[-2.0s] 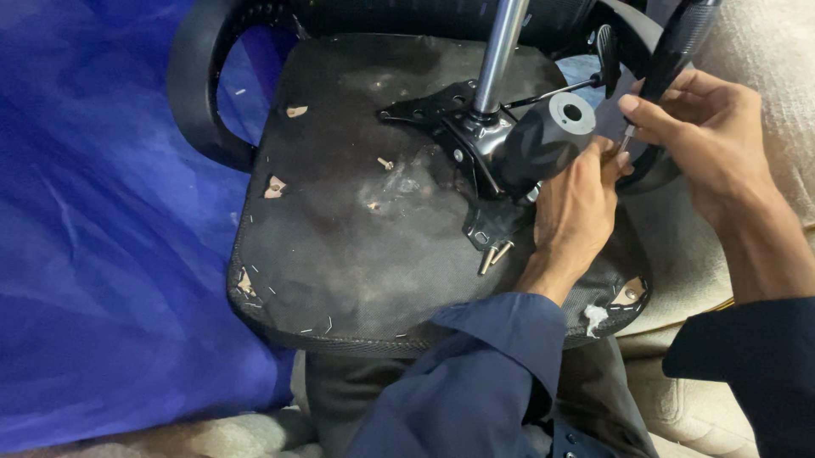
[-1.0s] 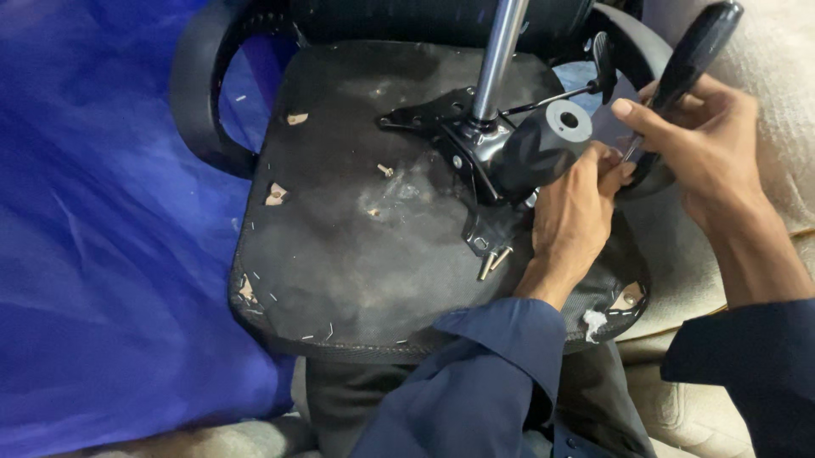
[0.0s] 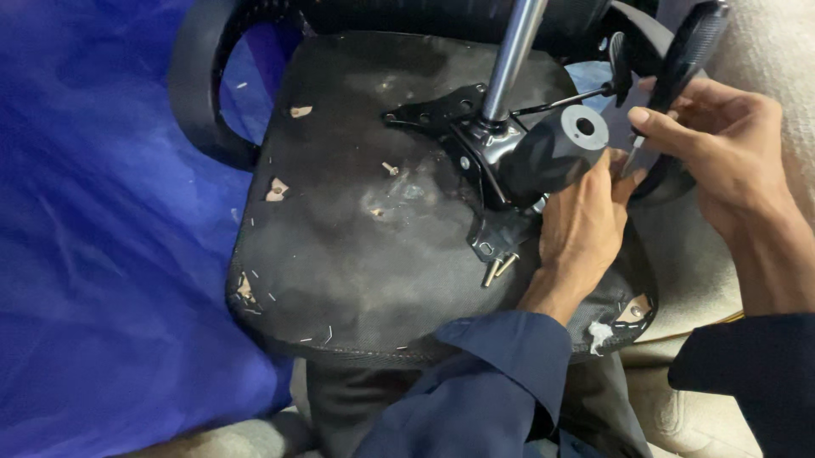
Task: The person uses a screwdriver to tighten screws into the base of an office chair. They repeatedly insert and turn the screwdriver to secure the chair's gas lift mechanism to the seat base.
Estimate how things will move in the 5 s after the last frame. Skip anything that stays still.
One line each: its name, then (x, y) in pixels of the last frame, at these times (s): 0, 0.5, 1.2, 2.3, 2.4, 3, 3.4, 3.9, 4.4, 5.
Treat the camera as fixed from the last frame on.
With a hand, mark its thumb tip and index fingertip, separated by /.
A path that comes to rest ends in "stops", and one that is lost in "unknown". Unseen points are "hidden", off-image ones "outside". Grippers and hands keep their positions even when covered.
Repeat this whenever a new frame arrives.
black-handled screwdriver: (665, 92) (663, 92) (670, 89) (673, 91) (667, 85) (654, 87) (666, 91) (661, 85) (650, 78) (651, 81)
left hand: (637, 173)/(622, 157) (630, 186)/(616, 152) (626, 176)/(627, 170) (625, 177)/(624, 162) (621, 178)/(625, 163) (622, 175)/(616, 173) (623, 173)/(619, 158) (625, 169)/(626, 162) (620, 174)/(620, 166) (616, 173)/(621, 167)
right hand: (634, 115)/(639, 90) (632, 119)/(649, 92) (633, 114)/(636, 97) (641, 102)/(642, 82) (654, 104)/(646, 84) (653, 115)/(641, 90) (681, 94)/(658, 84) (659, 100)/(645, 85) (649, 103)/(647, 90) (656, 106)/(644, 77)

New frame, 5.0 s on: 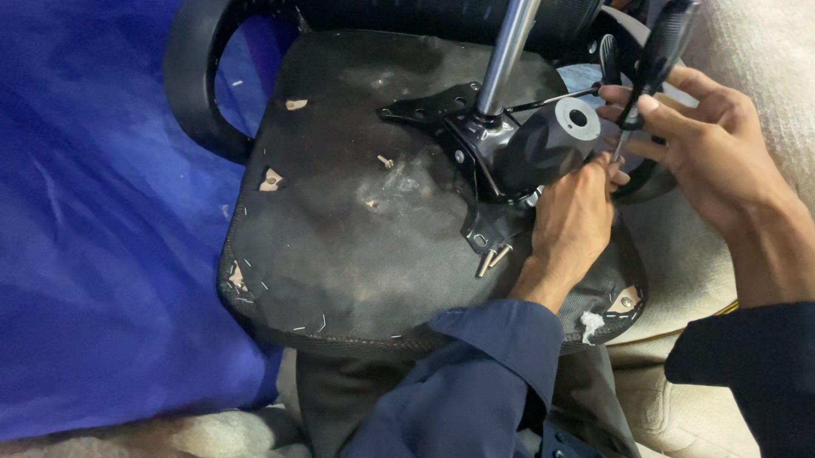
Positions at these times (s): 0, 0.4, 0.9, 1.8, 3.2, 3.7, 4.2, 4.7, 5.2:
black-handled screwdriver: (646, 84) (655, 86) (659, 86) (660, 92) (660, 86) (656, 88) (669, 100) (679, 99) (668, 98)
left hand: (610, 174)/(615, 168) (618, 173)/(621, 159) (618, 174)/(614, 161) (624, 164)/(613, 157) (613, 182)/(616, 156) (616, 167)/(610, 153) (628, 173)/(620, 169) (625, 180)/(619, 170) (626, 168)/(623, 163)
right hand: (650, 107)/(639, 79) (627, 105)/(628, 86) (636, 104)/(639, 81) (629, 116)/(645, 81) (643, 97)/(641, 80) (631, 101)/(641, 86) (630, 125)/(641, 102) (639, 121)/(648, 99) (637, 123)/(648, 85)

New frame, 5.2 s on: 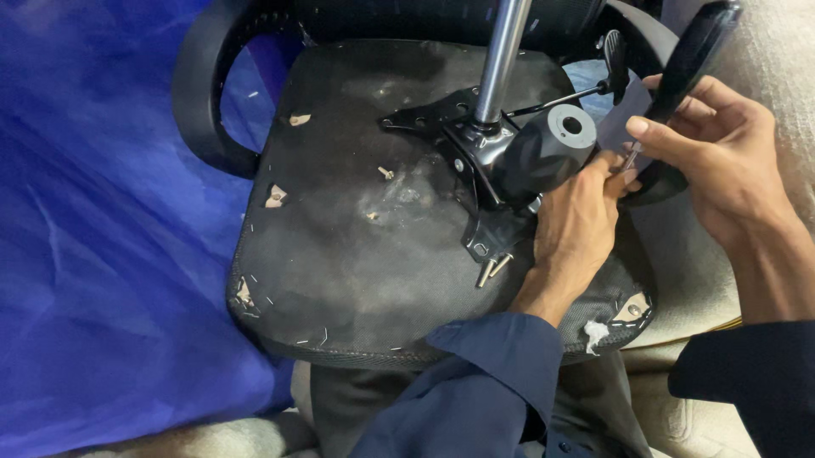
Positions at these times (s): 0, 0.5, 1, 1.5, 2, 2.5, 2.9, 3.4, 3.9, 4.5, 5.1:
right hand: (636, 125)/(646, 84) (638, 117)/(652, 82) (633, 117)/(646, 90) (632, 117)/(645, 90) (633, 110)/(648, 92) (633, 112)/(641, 83) (633, 112)/(647, 84) (631, 109)/(647, 81) (631, 117)/(642, 82) (629, 115)/(649, 85) (623, 113)/(639, 89)

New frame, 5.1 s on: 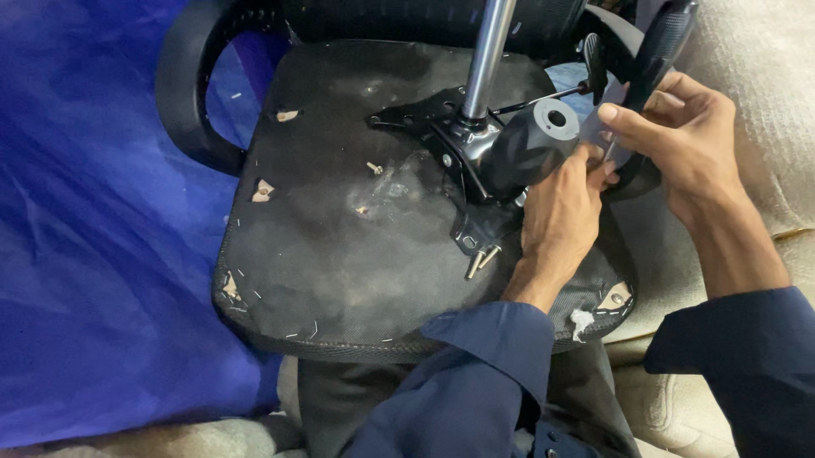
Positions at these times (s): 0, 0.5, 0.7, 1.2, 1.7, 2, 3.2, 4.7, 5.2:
left hand: (607, 167)/(601, 162) (617, 162)/(598, 147) (611, 160)/(604, 152) (610, 169)/(602, 162) (620, 161)/(600, 146) (609, 166)/(604, 163) (606, 177)/(611, 163) (627, 170)/(603, 160) (619, 169)/(602, 152)
right hand: (608, 112)/(622, 89) (621, 101)/(624, 85) (610, 108)/(621, 83) (611, 107)/(626, 82) (623, 100)/(631, 81) (645, 99)/(623, 89) (649, 88)/(623, 81) (627, 109)/(637, 79) (625, 110)/(642, 72)

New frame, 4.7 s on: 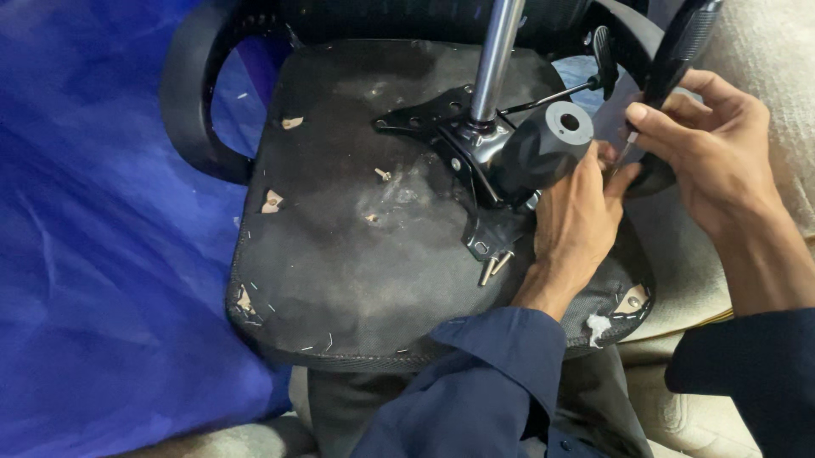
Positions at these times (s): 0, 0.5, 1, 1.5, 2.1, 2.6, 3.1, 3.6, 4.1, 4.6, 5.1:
black-handled screwdriver: (660, 87) (659, 81) (648, 81) (644, 80) (656, 79) (656, 81) (653, 80) (653, 81) (664, 81) (672, 80) (679, 80)
left hand: (635, 168)/(610, 157) (627, 167)/(609, 149) (625, 168)/(610, 164) (615, 165)/(613, 154) (638, 167)/(608, 144) (636, 162)/(611, 151) (633, 163)/(609, 150) (633, 161)/(610, 147) (631, 159)/(613, 156) stops
right hand: (636, 104)/(647, 73) (634, 106)/(651, 65) (633, 108)/(632, 72) (643, 104)/(639, 64) (635, 97)/(647, 54) (632, 95)/(647, 64) (633, 99)/(642, 62) (622, 100)/(640, 68) (629, 99)/(652, 48) (634, 102)/(655, 59) (633, 104)/(650, 55)

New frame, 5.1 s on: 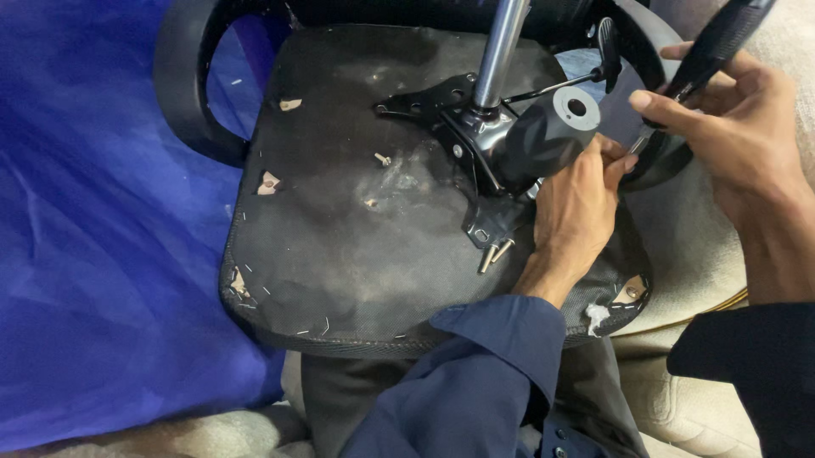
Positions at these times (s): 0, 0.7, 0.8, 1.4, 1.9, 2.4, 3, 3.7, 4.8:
black-handled screwdriver: (688, 79) (664, 77) (657, 79) (668, 79) (669, 83) (670, 80) (674, 86) (660, 79) (651, 79)
left hand: (630, 157)/(617, 155) (622, 159)/(618, 161) (629, 156)/(613, 146) (641, 157)/(621, 153) (626, 156)/(612, 146) (635, 158)/(614, 147) (623, 172)/(620, 156) (617, 173)/(618, 159) (628, 160)/(610, 155)
right hand: (641, 101)/(660, 52) (656, 98)/(647, 67) (639, 104)/(647, 66) (635, 103)/(653, 84) (633, 104)/(651, 78) (636, 104)/(647, 79) (640, 102)/(641, 86) (663, 100)/(652, 77) (643, 98)/(646, 74)

